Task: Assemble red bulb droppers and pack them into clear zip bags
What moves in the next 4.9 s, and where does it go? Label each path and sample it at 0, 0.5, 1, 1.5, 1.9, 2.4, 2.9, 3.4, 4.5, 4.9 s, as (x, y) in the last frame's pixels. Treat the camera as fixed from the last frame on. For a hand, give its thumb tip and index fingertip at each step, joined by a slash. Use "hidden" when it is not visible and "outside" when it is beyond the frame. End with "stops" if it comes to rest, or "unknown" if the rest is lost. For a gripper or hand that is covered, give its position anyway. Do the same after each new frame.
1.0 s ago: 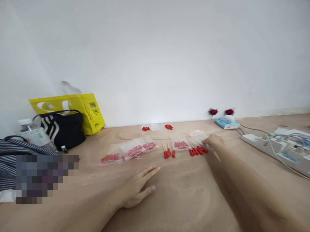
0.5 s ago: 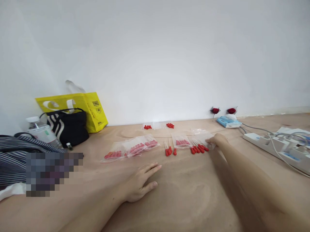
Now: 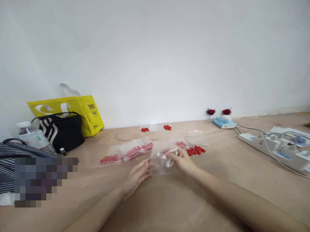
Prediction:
clear zip bag: (164, 157) (145, 194) (151, 185) (152, 185) (152, 185) (152, 185) (161, 178) (163, 181) (164, 180) (166, 180)
red bulb dropper: (171, 151) (171, 151) (178, 150) (186, 149) (185, 163) (183, 167) (176, 176) (176, 176) (170, 185) (170, 186)
left hand: (150, 164)/(154, 160) (147, 184)/(147, 163) (158, 199)/(164, 177) (157, 194)/(161, 174) (157, 195)/(162, 174) (158, 195)/(162, 175) (169, 188)/(170, 174) (157, 194)/(164, 178) (154, 196)/(162, 181) (154, 197)/(161, 182)
right hand: (165, 154)/(168, 155) (174, 155)/(173, 153) (175, 156)/(172, 156) (189, 151)/(187, 150) (192, 160)/(194, 160) (190, 164)/(192, 164) (180, 178)/(182, 175) (183, 175)/(181, 170) (180, 182)/(181, 186) (180, 170)/(181, 169)

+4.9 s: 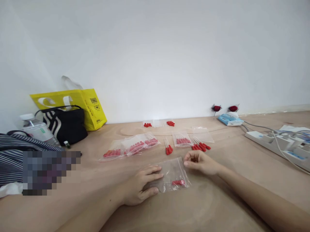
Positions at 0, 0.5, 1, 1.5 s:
red bulb dropper: (170, 146) (168, 147) (197, 153) (195, 154)
right hand: (183, 166)/(185, 165) (169, 153)/(170, 155) (207, 140)/(206, 145) (200, 146)/(199, 151)

